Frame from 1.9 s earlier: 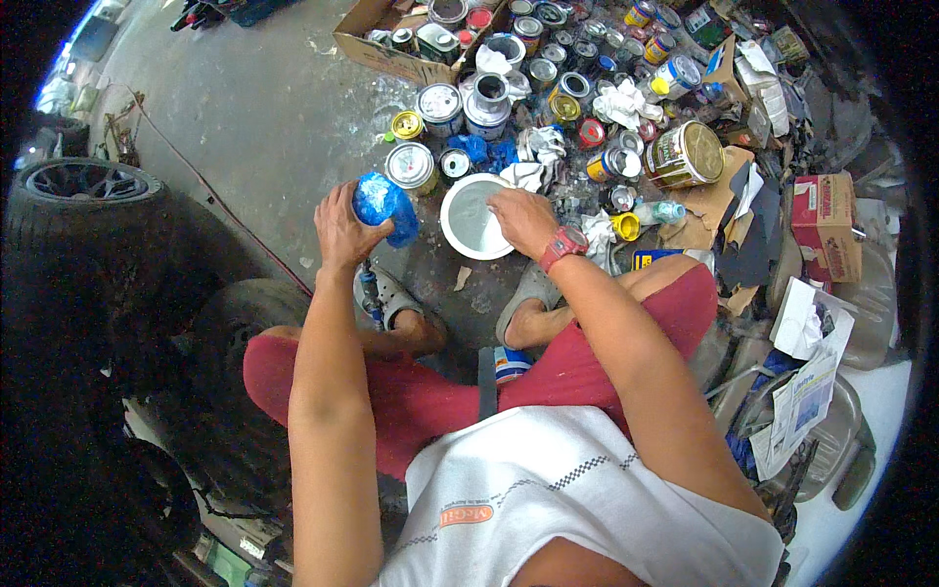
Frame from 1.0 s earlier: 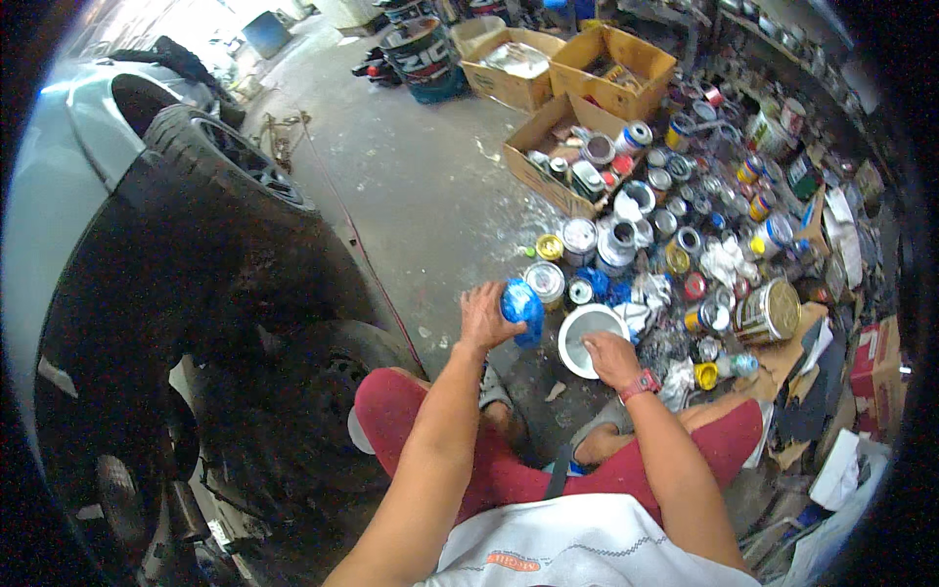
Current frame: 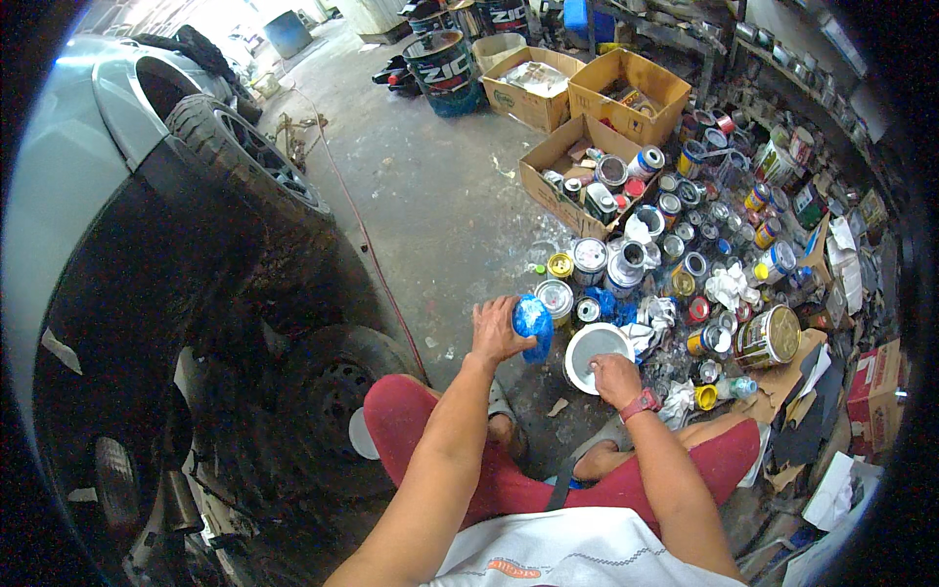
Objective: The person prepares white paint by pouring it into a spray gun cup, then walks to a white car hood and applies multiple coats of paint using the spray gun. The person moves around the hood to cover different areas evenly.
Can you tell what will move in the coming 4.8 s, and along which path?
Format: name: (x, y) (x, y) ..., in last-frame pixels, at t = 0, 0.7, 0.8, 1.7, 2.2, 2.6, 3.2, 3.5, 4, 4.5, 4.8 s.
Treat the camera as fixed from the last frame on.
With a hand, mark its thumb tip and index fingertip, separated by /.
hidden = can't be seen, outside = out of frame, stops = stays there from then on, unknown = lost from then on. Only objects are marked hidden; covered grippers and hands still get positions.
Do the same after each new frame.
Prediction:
large yellow-labelled can of white paint: (596, 355) (596, 355) (596, 355) (596, 355) (592, 359) (590, 327) (533, 263) (521, 268) stops
metal stirring stick: (591, 367) (600, 352) (588, 354) (626, 353) (629, 362) (651, 322) (587, 259) (574, 271) (570, 280) (565, 289) (564, 289)
right hand: (598, 365)/(595, 361) (603, 357)/(599, 354) (598, 360)/(594, 357) (613, 350)/(636, 344) (617, 356)/(630, 351) (633, 321)/(647, 296) (579, 256)/(593, 227) (568, 264)/(581, 236) (565, 270)/(578, 242) (564, 276)/(575, 247) (564, 278)/(574, 247)

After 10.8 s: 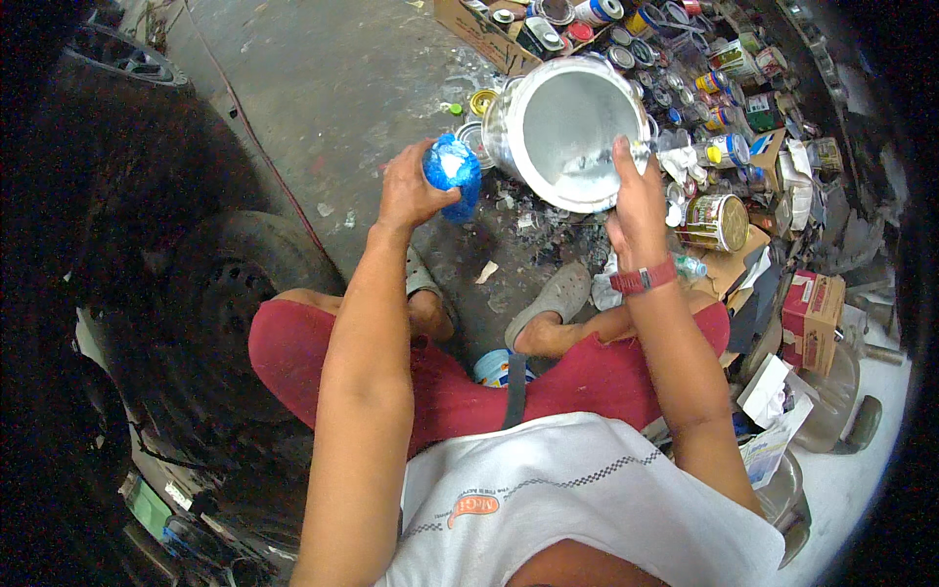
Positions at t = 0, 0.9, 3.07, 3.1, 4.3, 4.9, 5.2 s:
large yellow-labelled can of white paint: (568, 135) (530, 224) (548, 217) stops
spray gun with paint cup: (439, 183) (427, 174) (436, 185) (435, 186) (427, 193) (403, 210) (409, 207)
metal stirring stick: (631, 151) (572, 224) (570, 232) stops
left hand: (451, 189)/(433, 142) (446, 181)/(426, 140) (446, 201)/(426, 154) (446, 201)/(426, 154) (447, 181)/(422, 139) (420, 196)/(417, 173) (425, 193)/(419, 174)
right hand: (619, 135)/(619, 130) (559, 218)/(568, 208) (447, 201)/(446, 189) (448, 201)/(447, 189) (465, 173)/(472, 168) (461, 173)/(470, 168) (470, 192)/(485, 183)

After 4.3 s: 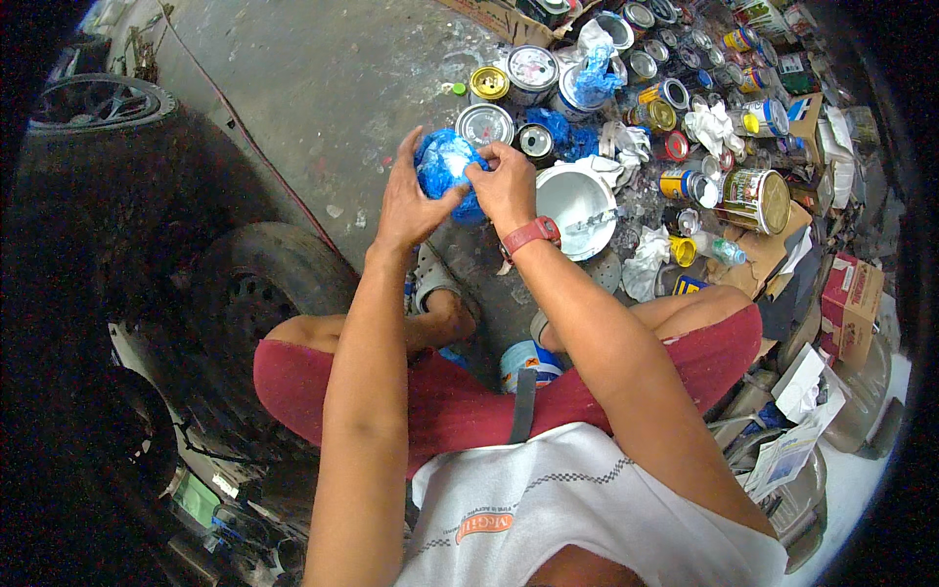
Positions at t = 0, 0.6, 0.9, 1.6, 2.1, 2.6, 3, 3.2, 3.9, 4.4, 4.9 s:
blue straining cloth: (449, 169) (442, 173) (451, 179) (612, 236) (596, 240) (593, 243) (593, 243) (593, 243) (593, 243) hidden hidden
spray gun with paint cup: (430, 194) (412, 207) (417, 204) (440, 173) (398, 130) (362, 96) (418, 86) (419, 72) outside hidden hidden
left hand: (449, 179)/(418, 133) (428, 191)/(423, 166) (432, 188)/(426, 166) (428, 194)/(418, 161) (396, 160)/(395, 152) (367, 126)/(363, 127) (411, 119)/(407, 106) (405, 100)/(395, 75) outside unknown
right hand: (470, 166)/(479, 159) (466, 166)/(476, 158) (476, 188)/(493, 175) (606, 215)/(609, 203) (611, 222)/(624, 211) (702, 181)/(717, 147) (692, 213)/(700, 172) (708, 198)/(717, 159) unknown

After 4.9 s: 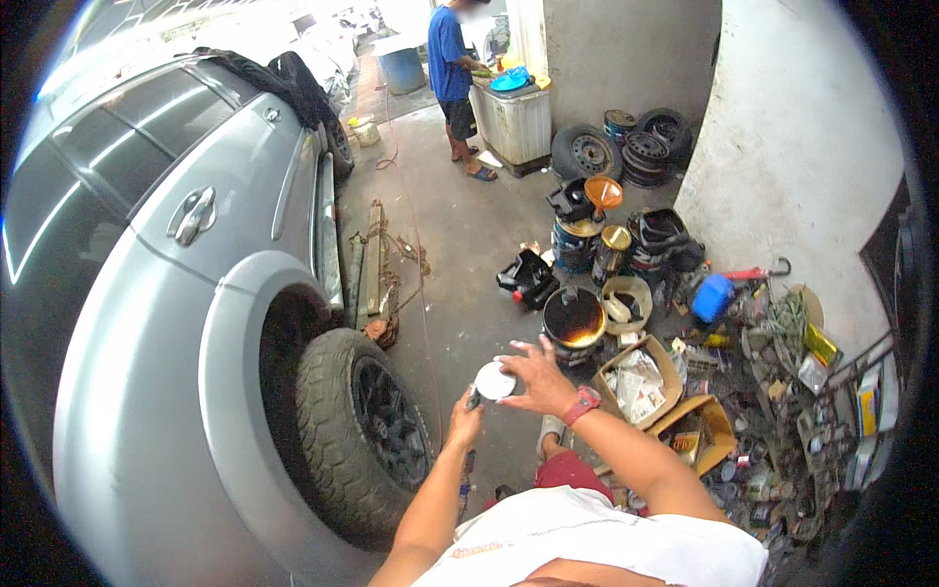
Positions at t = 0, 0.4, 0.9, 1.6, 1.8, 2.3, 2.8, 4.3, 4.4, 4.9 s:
spray gun with paint cup: (489, 386) (438, 310) (383, 196) (378, 117) (381, 106) (380, 75) (394, 56) (420, 41) (418, 42) (404, 44)
round spray cup lid: (497, 380) (444, 279) (382, 189) (381, 111) (384, 100) (385, 69) (399, 50) (424, 38) (422, 39) (407, 42)
red air hose: (421, 316) (421, 316) (421, 316) (421, 316) (421, 316) (379, 146) (393, 145) (389, 108) (390, 104) (395, 97)
left hand: (484, 405)/(474, 381) (442, 327)/(438, 316) (385, 207)/(385, 209) (353, 114)/(373, 123) (357, 102)/(371, 113) (382, 142)/(380, 149) (373, 156)/(371, 165) (383, 106)/(380, 113) (385, 102)/(383, 109) (392, 93)/(393, 99)
right hand: (503, 404)/(502, 364) (456, 299)/(444, 272) (402, 206)/(409, 196) (365, 126)/(376, 123) (370, 115)/(379, 109) (369, 80)/(377, 79) (383, 61)/(388, 62) (412, 44)/(417, 45) (411, 43)/(415, 45) (400, 44)/(401, 47)

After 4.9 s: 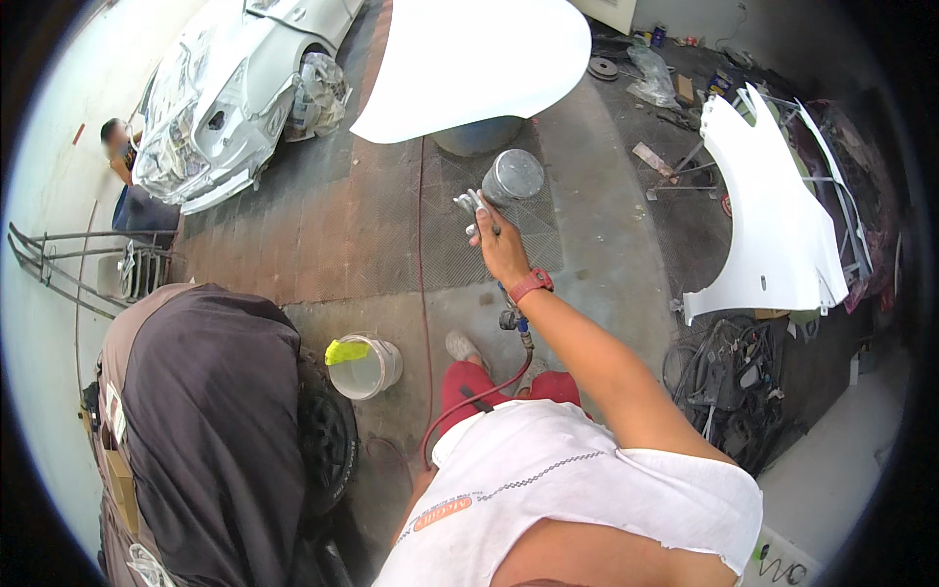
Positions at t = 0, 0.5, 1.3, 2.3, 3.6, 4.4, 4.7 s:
spray gun with paint cup: (497, 191) (418, 155) (520, 137) (496, 139) (549, 220) (550, 211) (557, 211)
round spray cup lid: (518, 172) (434, 134) (545, 123) (522, 126) (568, 209) (561, 197) (566, 198)
red air hose: (440, 421) (405, 387) (414, 356) (409, 236) (440, 282) (491, 291) (498, 288)
left hand: (431, 455)/(433, 465) (398, 417)/(405, 432) (399, 372)/(396, 379) (513, 221)/(524, 236) (555, 310)/(563, 320) (555, 299)/(562, 306) (553, 303)/(563, 309)
right hand: (478, 211)/(478, 195) (401, 166)/(407, 163) (507, 140)/(503, 152) (481, 161)/(482, 147) (532, 241)/(532, 217) (537, 236)/(533, 217) (543, 235)/(538, 219)

